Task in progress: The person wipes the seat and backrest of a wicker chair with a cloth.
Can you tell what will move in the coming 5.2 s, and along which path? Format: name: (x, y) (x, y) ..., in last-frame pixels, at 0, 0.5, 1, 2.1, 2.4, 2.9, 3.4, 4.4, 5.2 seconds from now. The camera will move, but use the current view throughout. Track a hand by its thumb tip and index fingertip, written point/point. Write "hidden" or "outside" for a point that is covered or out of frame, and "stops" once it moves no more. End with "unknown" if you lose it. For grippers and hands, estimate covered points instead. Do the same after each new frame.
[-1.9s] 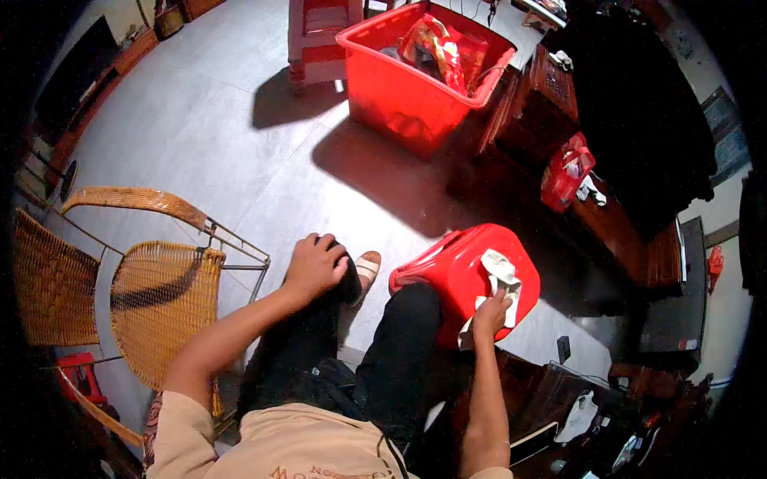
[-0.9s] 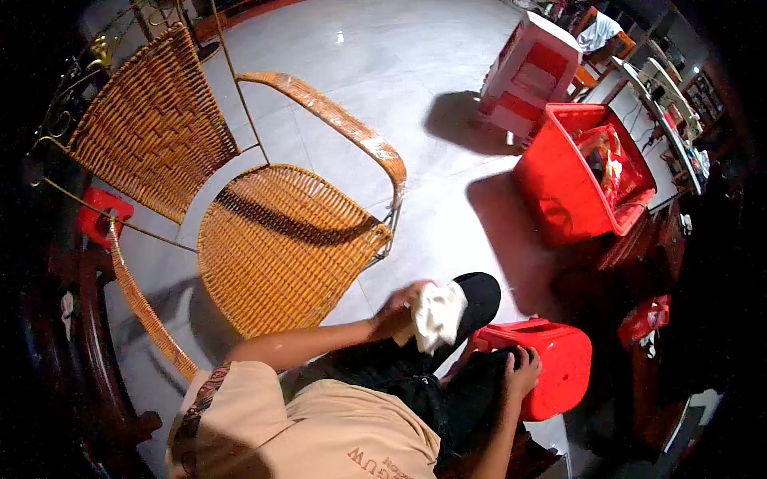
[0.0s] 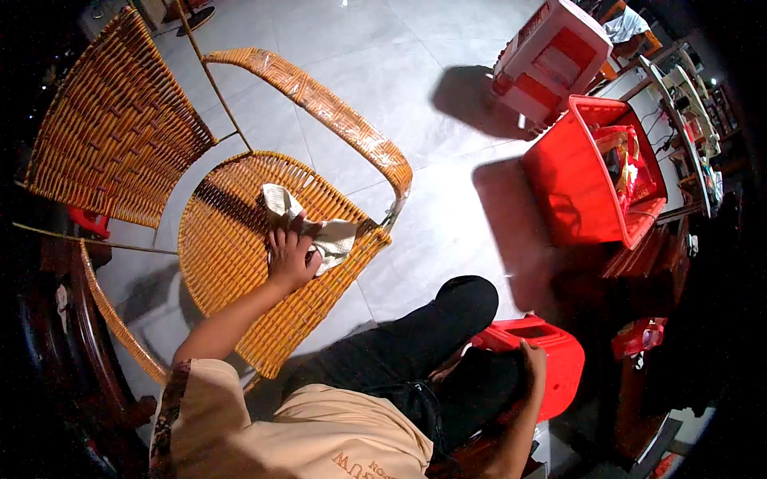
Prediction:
white cloth: (308, 232) (310, 231) (305, 229) (310, 227) (308, 230) (309, 230) (311, 226) (220, 211) (311, 211)
left hand: (315, 253)/(318, 223) (320, 255)/(311, 232) (321, 256)/(316, 232) (320, 253)/(312, 227) (322, 253)/(311, 230) (326, 253)/(318, 237) (327, 254)/(319, 234) (216, 210)/(212, 204) (319, 225)/(315, 211)
right hand: (523, 341)/(520, 352) (525, 305)/(528, 313) (521, 315)/(528, 322) (503, 304)/(513, 310) (490, 296)/(500, 302) (484, 280)/(501, 287) (481, 279)/(500, 286) (487, 283)/(496, 284) (472, 272)/(483, 274)

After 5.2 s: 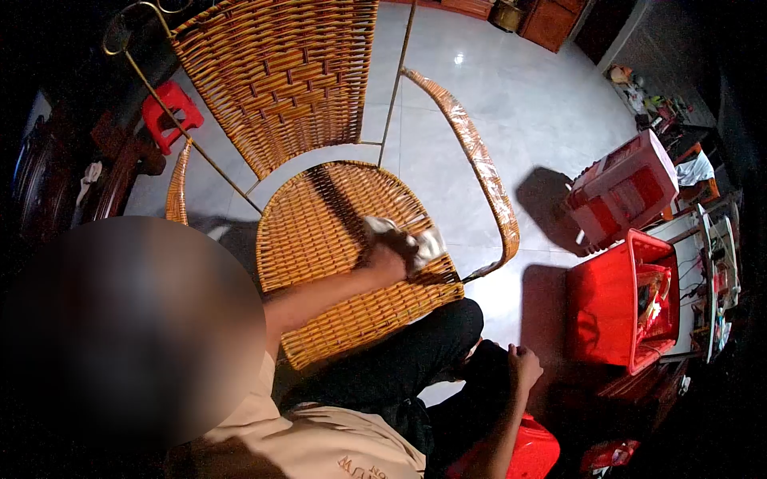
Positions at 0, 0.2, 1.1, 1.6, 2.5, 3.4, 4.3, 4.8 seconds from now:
white cloth: (410, 243) (425, 271) (391, 231) (326, 171) (304, 315) (364, 254) (318, 177) (413, 259)
left hand: (412, 258)/(412, 245) (426, 294)/(433, 283) (367, 234)/(370, 223) (317, 177)/(315, 169) (327, 317)/(314, 310) (376, 266)/(366, 244) (319, 184)/(316, 174) (399, 278)/(408, 267)

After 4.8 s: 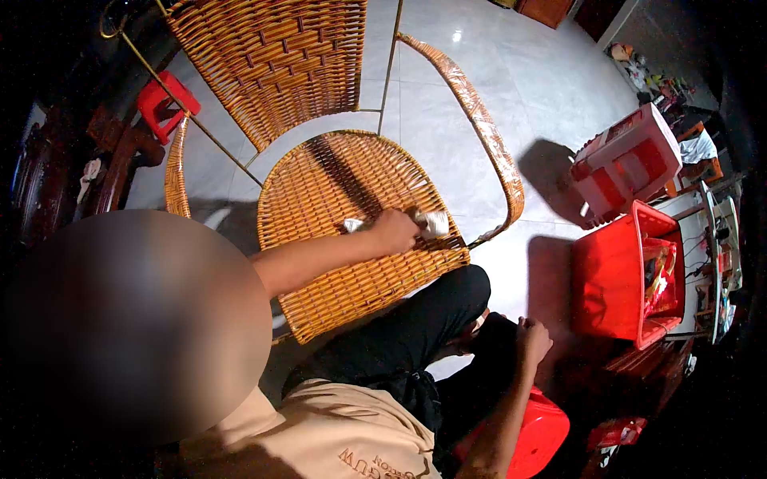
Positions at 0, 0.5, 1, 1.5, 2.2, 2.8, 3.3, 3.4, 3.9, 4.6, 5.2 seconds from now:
white cloth: (417, 225) (389, 297) (368, 320) (437, 241) (361, 212) stops
left hand: (403, 245)/(412, 234) (366, 308)/(384, 299) (350, 324)/(363, 316) (424, 244)/(421, 238) (348, 207)/(345, 193) stops
right hand: (523, 320)/(527, 325) (525, 324)/(530, 329) (526, 326)/(530, 332) (525, 330)/(529, 335) (490, 325)/(496, 332) (470, 327)/(476, 333) (462, 327)/(468, 327) (458, 330)/(464, 331) (457, 318)/(457, 322) stops

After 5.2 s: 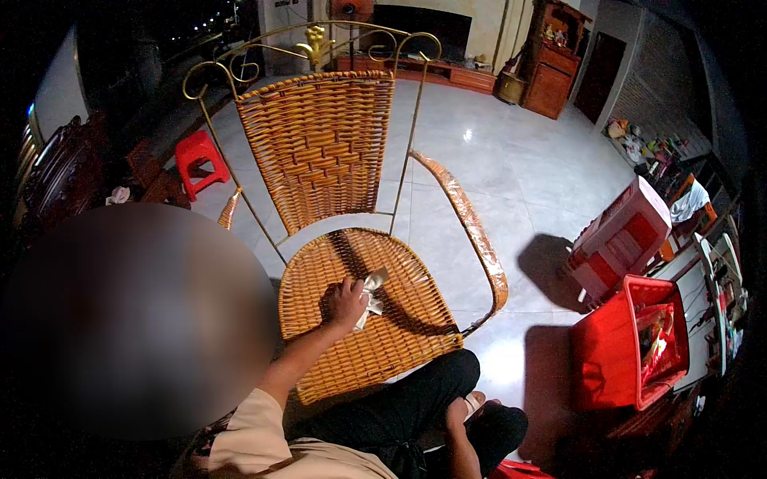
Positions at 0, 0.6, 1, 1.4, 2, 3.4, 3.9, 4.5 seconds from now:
right hand: (449, 404)/(449, 407) (450, 404)/(450, 406) (450, 403)/(449, 405) (449, 404)/(448, 406) (447, 405)/(449, 406) outside/(468, 471) outside outside

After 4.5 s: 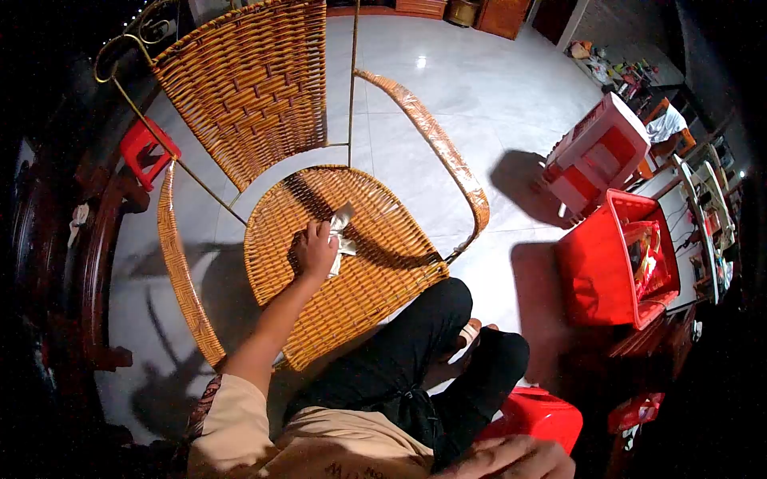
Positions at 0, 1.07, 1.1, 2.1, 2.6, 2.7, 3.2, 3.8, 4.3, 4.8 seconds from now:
right hand: (551, 466)/outside (418, 415)/(391, 412) (424, 390)/(408, 387) (486, 345)/(500, 334) (456, 354)/(460, 348) (453, 352)/(456, 347) (446, 342)/(449, 338) (445, 343)/(447, 345) (447, 338)/(448, 342) (445, 336)/(447, 339)

